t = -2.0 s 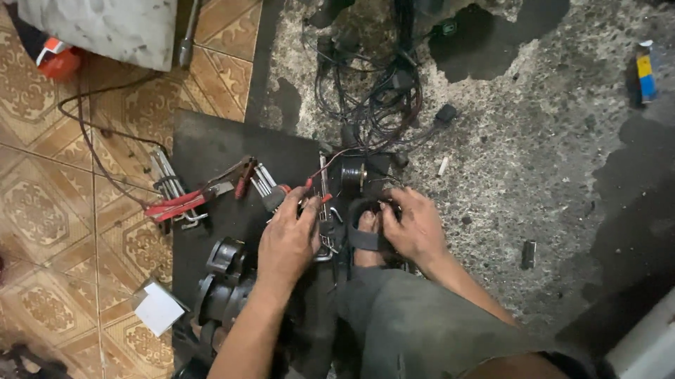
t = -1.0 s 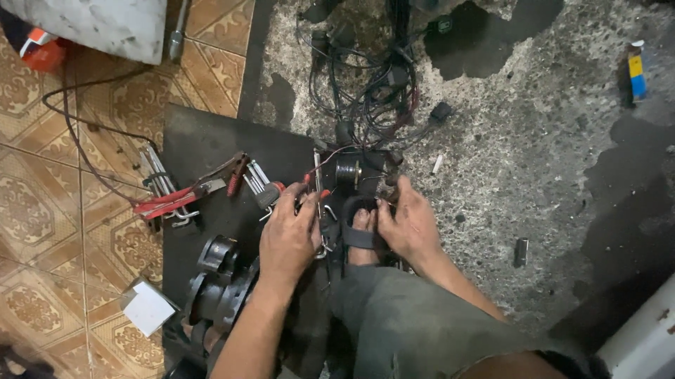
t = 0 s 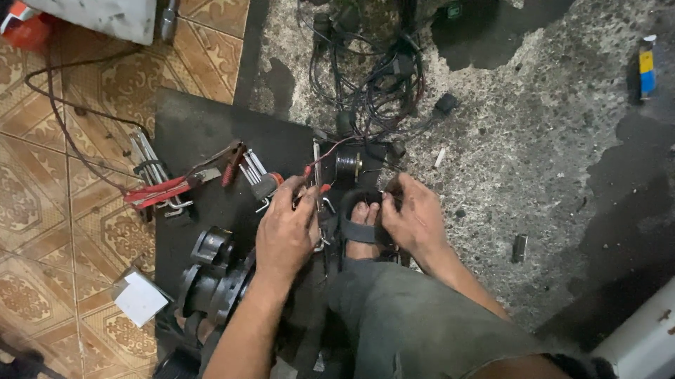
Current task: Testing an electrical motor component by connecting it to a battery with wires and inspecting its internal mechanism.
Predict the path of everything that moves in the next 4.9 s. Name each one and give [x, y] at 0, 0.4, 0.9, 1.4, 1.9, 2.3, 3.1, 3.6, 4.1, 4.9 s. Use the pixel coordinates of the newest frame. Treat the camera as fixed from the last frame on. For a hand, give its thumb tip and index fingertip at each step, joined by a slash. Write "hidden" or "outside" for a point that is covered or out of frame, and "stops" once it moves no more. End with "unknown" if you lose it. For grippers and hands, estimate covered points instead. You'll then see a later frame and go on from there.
red alligator clip test leads: [313, 180] [314, 177] [312, 179] [306, 176] [309, 177] [312, 175] [314, 174] [334, 197] [352, 199] [354, 197]
left hand: [313, 206]/[316, 190] [314, 206]/[317, 188] [314, 206]/[316, 189] [308, 204]/[311, 186] [310, 205]/[313, 186] [314, 205]/[314, 187] [315, 202]/[317, 185] [335, 230]/[337, 208] [364, 232]/[361, 207] [367, 228]/[363, 205]

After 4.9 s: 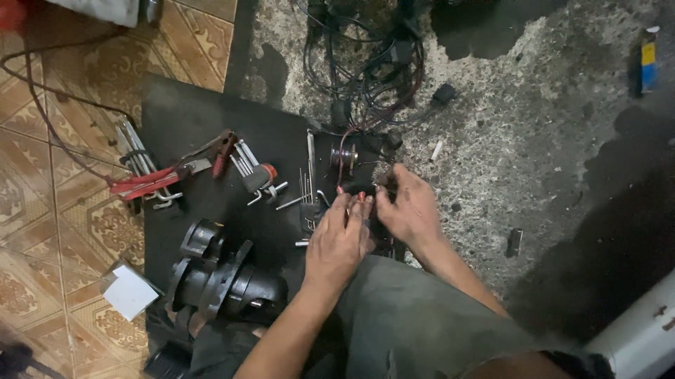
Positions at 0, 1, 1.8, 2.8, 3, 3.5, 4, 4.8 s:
red alligator clip test leads: [348, 194] [344, 193] [343, 192] [344, 191] [341, 190] [346, 191] [344, 190] [332, 191]
left hand: [361, 225]/[357, 202] [358, 222]/[354, 200] [360, 223]/[354, 200] [360, 219]/[355, 199] [358, 219]/[352, 201] [360, 222]/[356, 200] [356, 221]/[353, 200] [339, 220]/[337, 203]
right hand: [376, 192]/[384, 186] [381, 193]/[385, 188] [382, 191]/[384, 185] [381, 192]/[385, 186] [382, 191]/[385, 186] [381, 190]/[385, 185] [381, 188]/[385, 184] [387, 182]/[388, 174]

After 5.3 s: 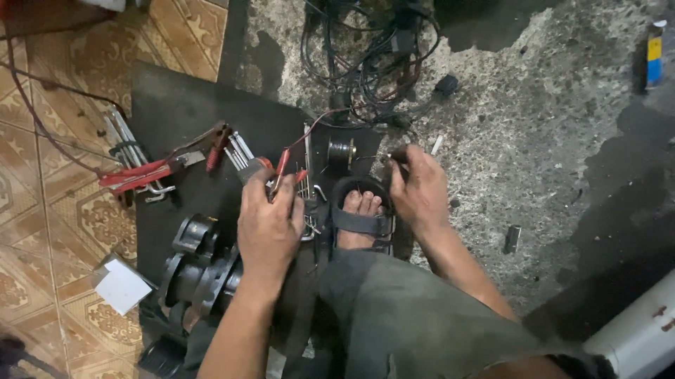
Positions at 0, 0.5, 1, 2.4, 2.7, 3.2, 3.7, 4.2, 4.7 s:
left hand: [297, 197]/[294, 178] [302, 198]/[301, 177] [302, 198]/[303, 177] [305, 196]/[305, 177] [303, 195]/[303, 176] [307, 197]/[305, 177] [307, 194]/[307, 175] stops

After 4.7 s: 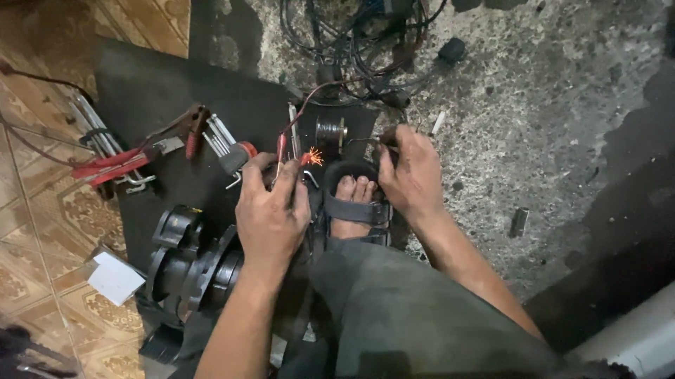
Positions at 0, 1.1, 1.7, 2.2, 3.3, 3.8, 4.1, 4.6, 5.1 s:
red alligator clip test leads: [288, 151] [346, 173] [336, 177] [344, 172] [333, 183] [335, 182] [333, 180] [335, 180] [328, 178]
left hand: [297, 182]/[298, 163] [362, 195]/[362, 174] [352, 209]/[347, 179] [364, 193]/[361, 171] [351, 213]/[347, 194] [350, 208]/[348, 191] [350, 207]/[348, 187] [351, 207]/[349, 187] [347, 205]/[343, 186]

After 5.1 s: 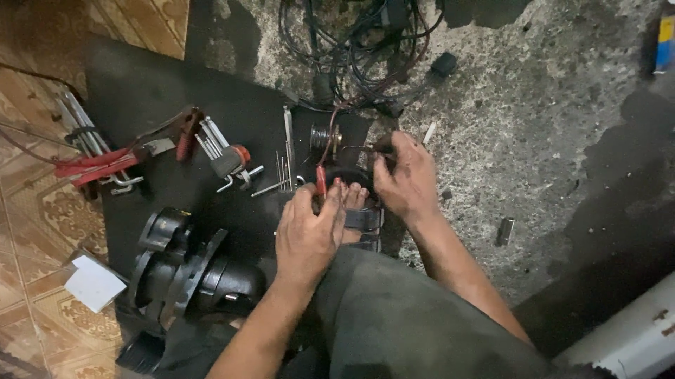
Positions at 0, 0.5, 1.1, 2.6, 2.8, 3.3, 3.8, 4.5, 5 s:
cylindrical solenoid coil with wire leads: [325, 139] [325, 139] [325, 139] [157, 197] hidden hidden hidden hidden hidden
red alligator clip test leads: [324, 180] [331, 185] [329, 184] [130, 139] hidden hidden hidden hidden hidden
left hand: [341, 209]/[338, 189] [346, 211]/[344, 194] [342, 213]/[340, 193] [195, 222]/[156, 173] unknown
right hand: [376, 159]/[376, 151] [376, 159]/[375, 152] [376, 159]/[378, 153] [372, 135]/[381, 103] [321, 112]/[328, 60] unknown

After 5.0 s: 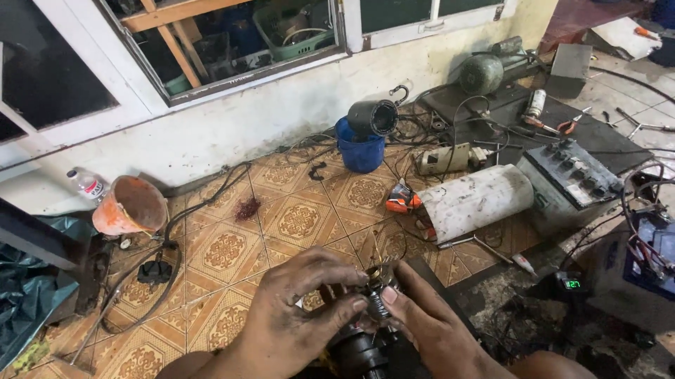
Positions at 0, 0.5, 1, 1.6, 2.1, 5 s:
cylindrical solenoid coil with wire leads: [378, 295] [381, 284] [395, 285] [401, 297] [393, 294] [452, 283]
left hand: [362, 309]/[360, 289] [367, 305]/[361, 287] [366, 315]/[362, 304] [378, 334]/[374, 326] [376, 330]/[372, 298] [256, 281]/[254, 276]
right hand: [396, 292]/[385, 266] [409, 301]/[398, 268] [393, 317]/[379, 256] [400, 328]/[376, 273] [392, 322]/[373, 273] [470, 299]/[455, 244]

